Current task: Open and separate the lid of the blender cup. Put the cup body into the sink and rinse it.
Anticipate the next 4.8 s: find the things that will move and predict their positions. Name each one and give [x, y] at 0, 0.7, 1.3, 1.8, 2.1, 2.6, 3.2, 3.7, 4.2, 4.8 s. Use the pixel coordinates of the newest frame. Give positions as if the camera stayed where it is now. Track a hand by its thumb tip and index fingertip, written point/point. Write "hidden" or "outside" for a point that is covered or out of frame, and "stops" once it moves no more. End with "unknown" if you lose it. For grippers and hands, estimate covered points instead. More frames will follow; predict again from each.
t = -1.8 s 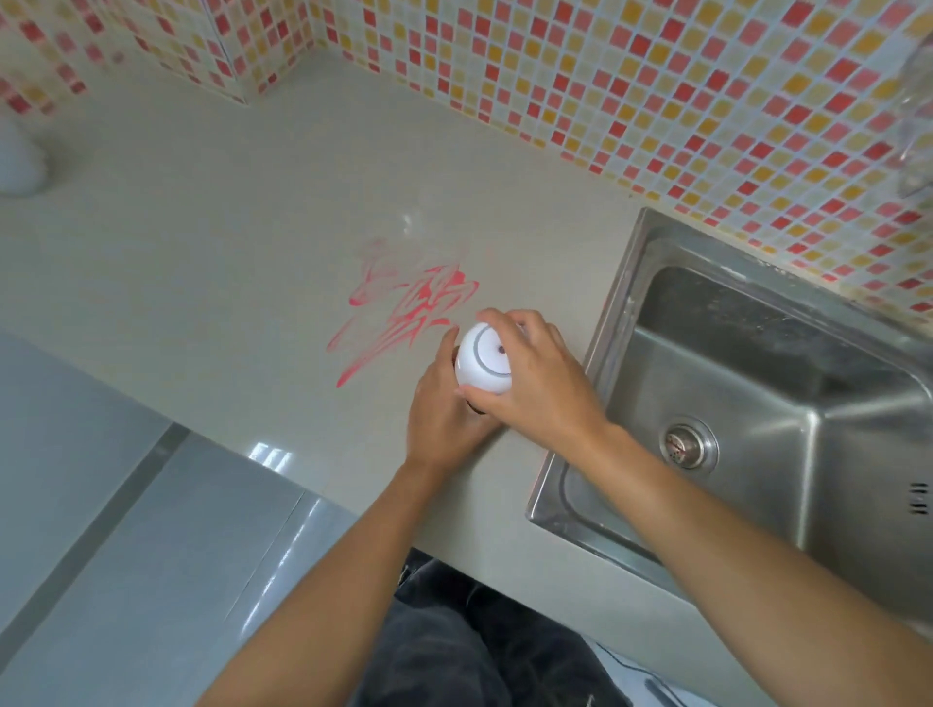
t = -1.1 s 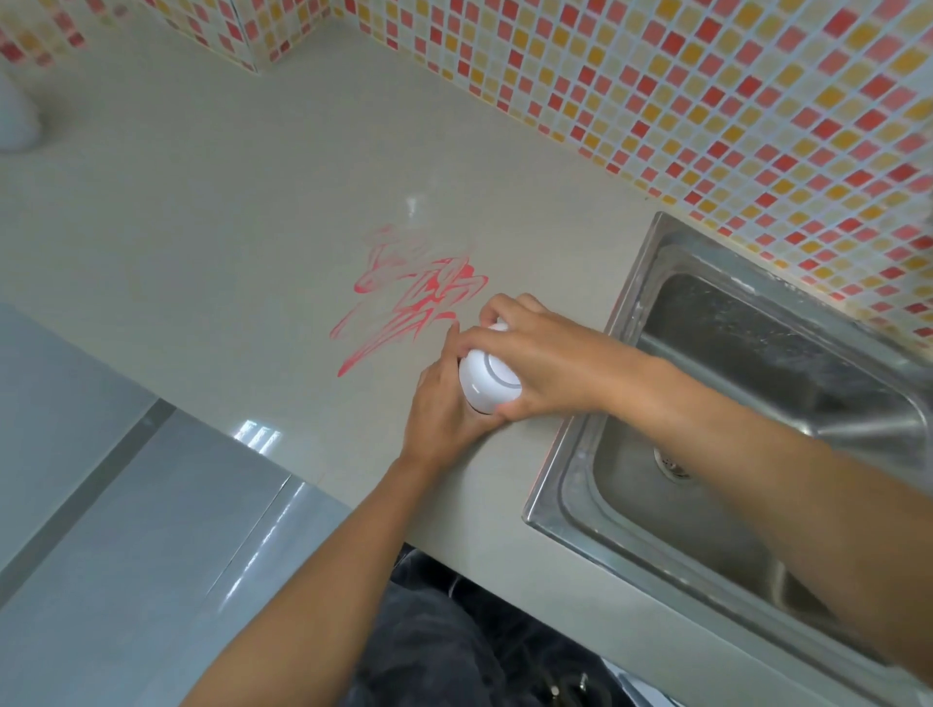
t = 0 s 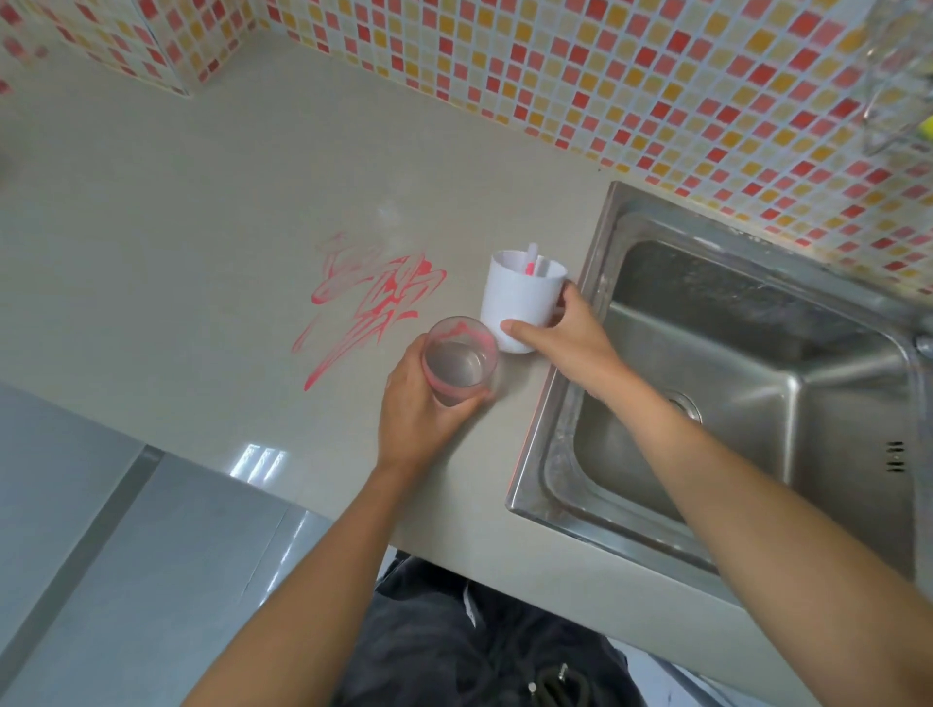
clear blender cup body: [459, 360] [496, 392] [699, 444] [686, 435] [696, 425] [909, 363] outside outside outside outside
left hand: [497, 391]/[448, 334] [526, 416]/[499, 360] [671, 467]/[693, 415] [636, 438]/[691, 406] [647, 424]/[700, 395] [872, 396]/[893, 335] outside outside outside outside/[928, 330]
right hand: [506, 326]/[537, 285] [607, 384]/[646, 331] [767, 514]/[810, 487] [764, 509]/[795, 477] [761, 504]/[791, 475] outside [920, 378]/[919, 365] [924, 377]/[910, 358] outside outside

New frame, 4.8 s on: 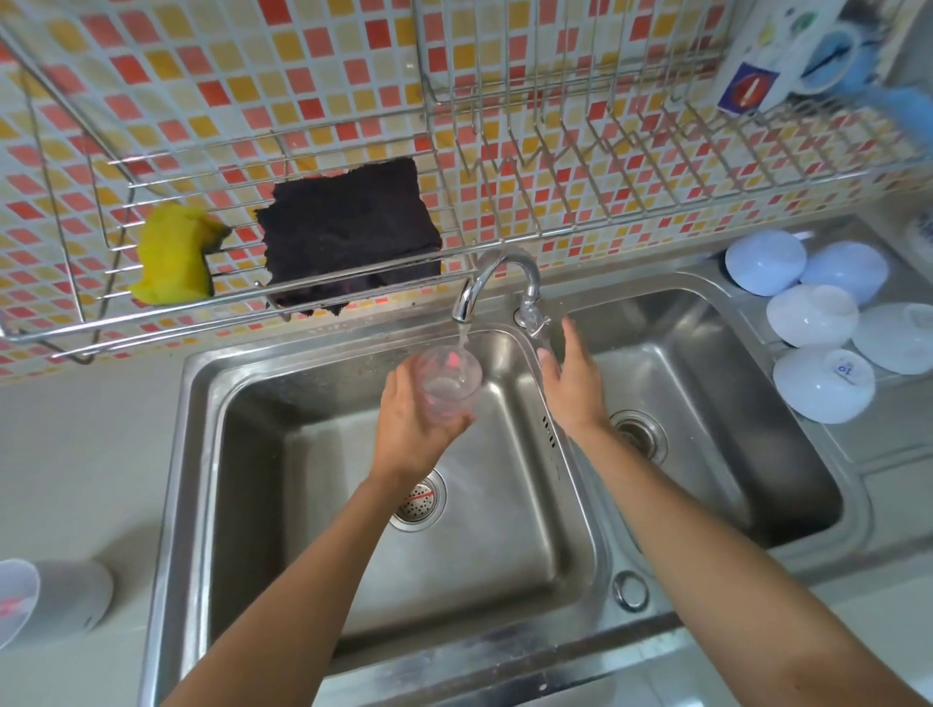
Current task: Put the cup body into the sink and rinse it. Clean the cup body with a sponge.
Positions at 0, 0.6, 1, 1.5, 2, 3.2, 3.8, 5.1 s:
clear blender cup body: [445, 382] [429, 432] [412, 445] [390, 455] [285, 468] [242, 423] [325, 409] [328, 415]
yellow sponge: [176, 254] [176, 254] [176, 254] [176, 254] [176, 254] [282, 427] [361, 452] [355, 427]
left hand: [476, 418]/[430, 356] [434, 468]/[415, 407] [412, 475]/[406, 412] [373, 464]/[398, 420] [309, 499]/[261, 448] [256, 458]/[218, 379] [308, 444]/[309, 372] [354, 468]/[319, 373]
right hand: [544, 352]/[566, 322] [561, 436]/[550, 388] [563, 431]/[551, 382] [564, 425]/[549, 378] [257, 372]/[248, 323] [293, 448]/[258, 438] [346, 446]/[323, 440] [380, 432]/[356, 435]

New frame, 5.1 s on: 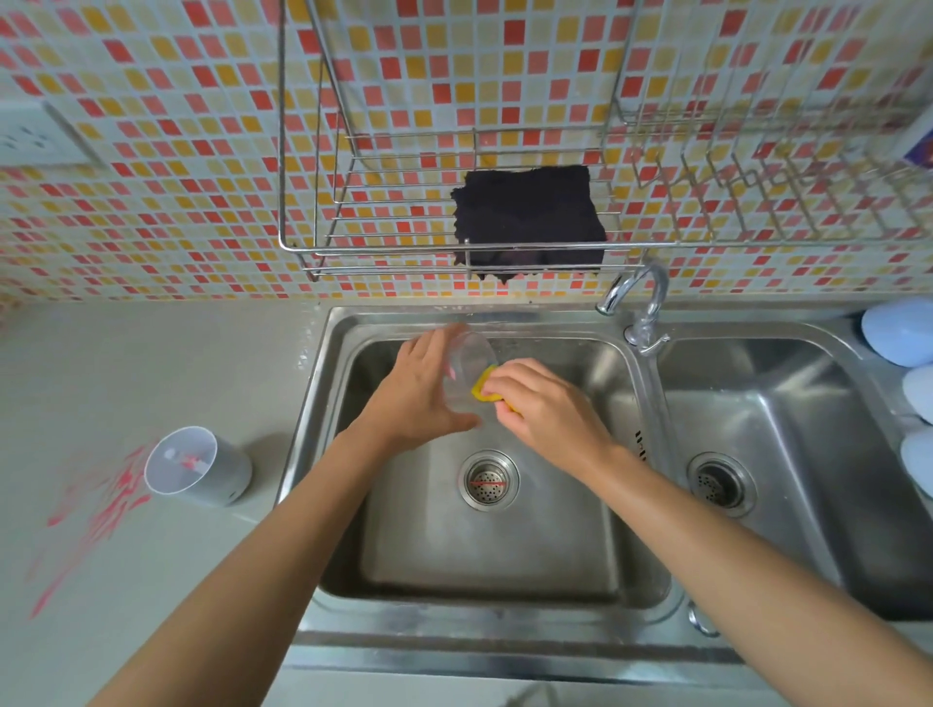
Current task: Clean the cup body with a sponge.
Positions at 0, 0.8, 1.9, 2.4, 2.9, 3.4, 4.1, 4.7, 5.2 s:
clear blender cup body: [466, 370] [462, 375] [463, 373] [460, 371] [451, 384] [446, 384] [436, 380] [423, 384] [423, 372]
yellow sponge: [487, 386] [486, 419] [487, 372] [481, 382] [477, 414] [464, 377] [452, 423] [444, 397] [440, 415]
left hand: [478, 421]/[467, 333] [454, 421]/[468, 343] [459, 416]/[470, 332] [460, 413]/[463, 331] [452, 431]/[449, 351] [447, 428]/[461, 351] [429, 420]/[446, 345] [415, 429]/[436, 353] [422, 414]/[421, 337]
right hand: [508, 395]/[490, 391] [487, 408]/[463, 396] [515, 391]/[487, 380] [500, 402]/[480, 391] [480, 416]/[459, 406] [493, 408]/[473, 401] [454, 414]/[432, 400] [464, 428]/[443, 409] [433, 406]/[421, 392]

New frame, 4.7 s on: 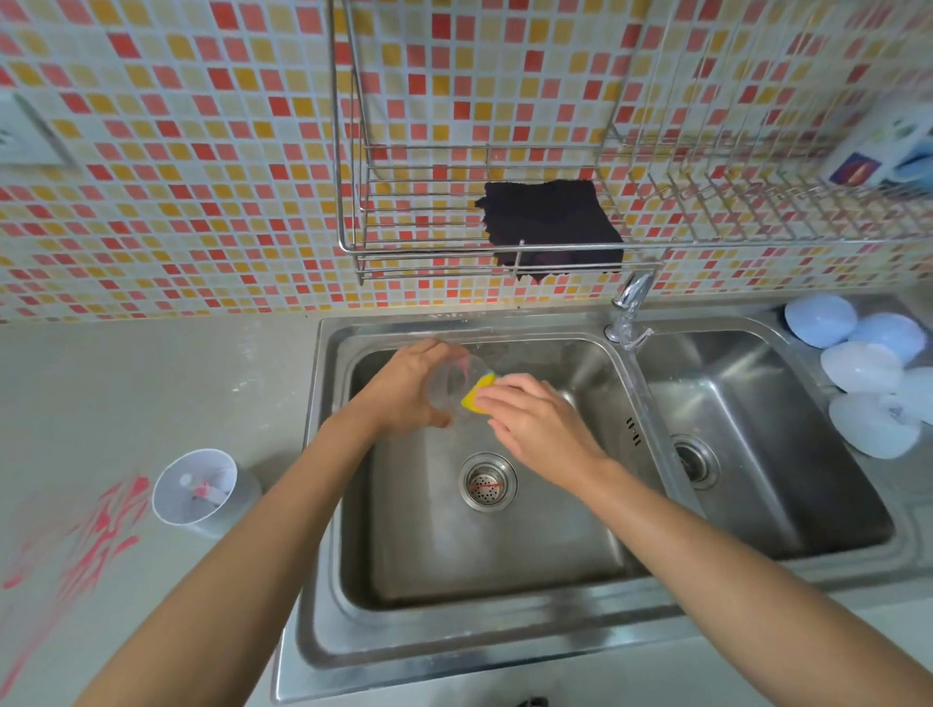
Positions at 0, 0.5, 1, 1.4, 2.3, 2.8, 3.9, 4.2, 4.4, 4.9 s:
clear blender cup body: [455, 383] [458, 372] [464, 368] [461, 368] [456, 374] [459, 362] [465, 375] [468, 384] [466, 373] [458, 370]
yellow sponge: [480, 394] [488, 408] [468, 401] [469, 384] [479, 383] [485, 365] [479, 367] [483, 389] [481, 387] [483, 375]
left hand: [452, 427]/[465, 353] [460, 412]/[454, 338] [462, 409]/[475, 338] [457, 404]/[466, 332] [456, 416]/[463, 338] [468, 406]/[457, 328] [461, 415]/[474, 338] [465, 426]/[479, 347] [462, 412]/[476, 337] [469, 409]/[466, 331]
right hand: [500, 422]/[479, 405] [479, 401]/[465, 389] [482, 401]/[462, 402] [482, 399]/[460, 396] [500, 403]/[475, 392] [503, 382]/[487, 372] [508, 396]/[480, 385] [506, 408]/[480, 406] [505, 405]/[474, 397] [501, 396]/[483, 382]

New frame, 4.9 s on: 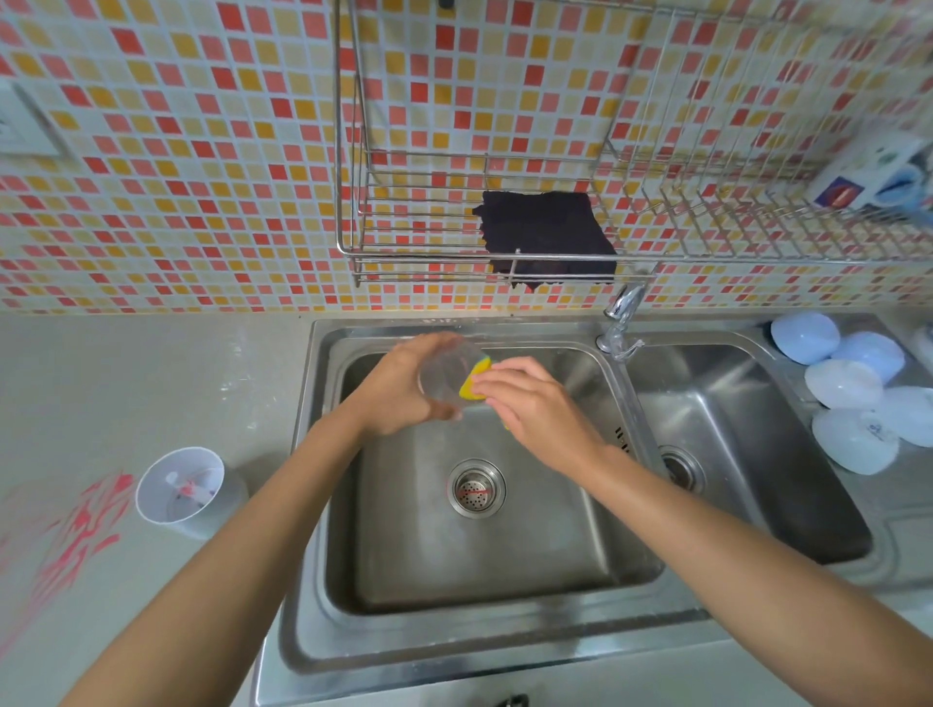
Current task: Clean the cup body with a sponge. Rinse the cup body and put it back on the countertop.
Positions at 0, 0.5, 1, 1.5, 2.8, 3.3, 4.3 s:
clear blender cup body: [450, 375] [456, 372] [455, 381] [448, 387] [423, 404] [457, 391] [593, 356]
yellow sponge: [475, 380] [463, 388] [471, 380] [475, 428] [509, 380] [445, 227] [458, 233]
left hand: [461, 414]/[460, 336] [463, 415]/[462, 339] [453, 418]/[466, 343] [446, 431]/[452, 354] [436, 449]/[415, 361] [476, 430]/[445, 346] [612, 386]/[585, 327]
right hand: [493, 401]/[476, 387] [491, 405]/[461, 398] [486, 410]/[464, 411] [476, 425]/[453, 412] [509, 361]/[495, 342] [461, 205]/[448, 227] [622, 356]/[621, 337]

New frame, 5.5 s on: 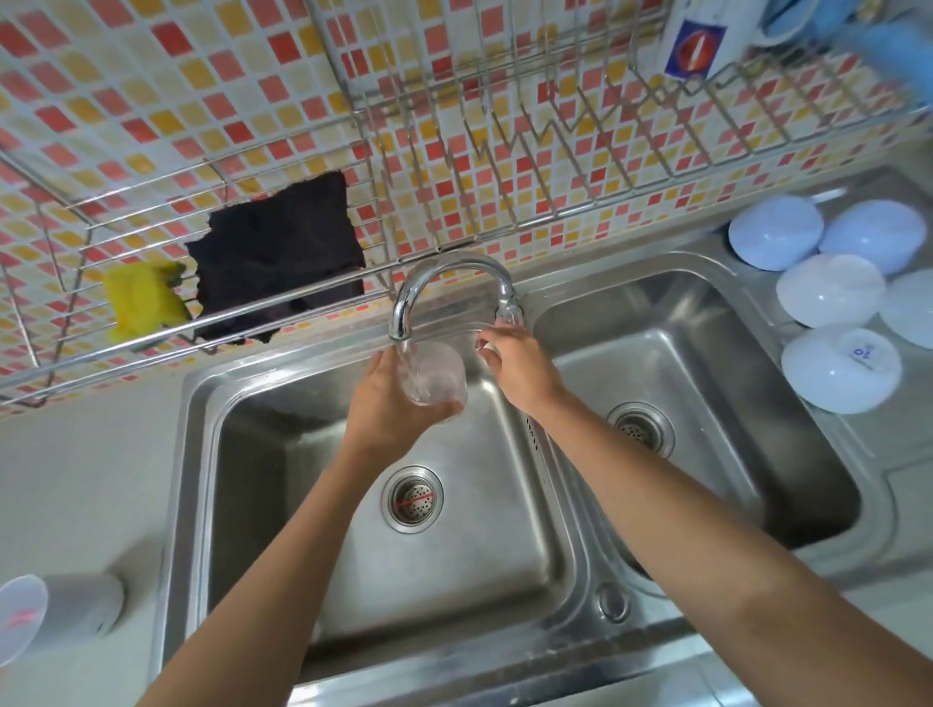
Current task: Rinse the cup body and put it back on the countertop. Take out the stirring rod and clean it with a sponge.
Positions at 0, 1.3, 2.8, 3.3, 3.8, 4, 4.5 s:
white blender lid: [55, 612] [55, 612] [55, 612] [55, 612] [78, 596] [52, 610] [60, 606]
clear blender cup body: [432, 378] [421, 411] [364, 517] [52, 690] outside outside outside
chrome faucet handle: [488, 334] [512, 327] [512, 327] [512, 327] hidden hidden hidden
left hand: [461, 403]/[414, 348] [452, 436]/[409, 385] [372, 525]/[375, 465] [112, 683]/[24, 670] outside outside outside
right hand: [487, 349]/[482, 346] [527, 418]/[531, 390] [540, 433]/[531, 397] [276, 566]/[265, 513] [4, 690]/[35, 584] outside outside

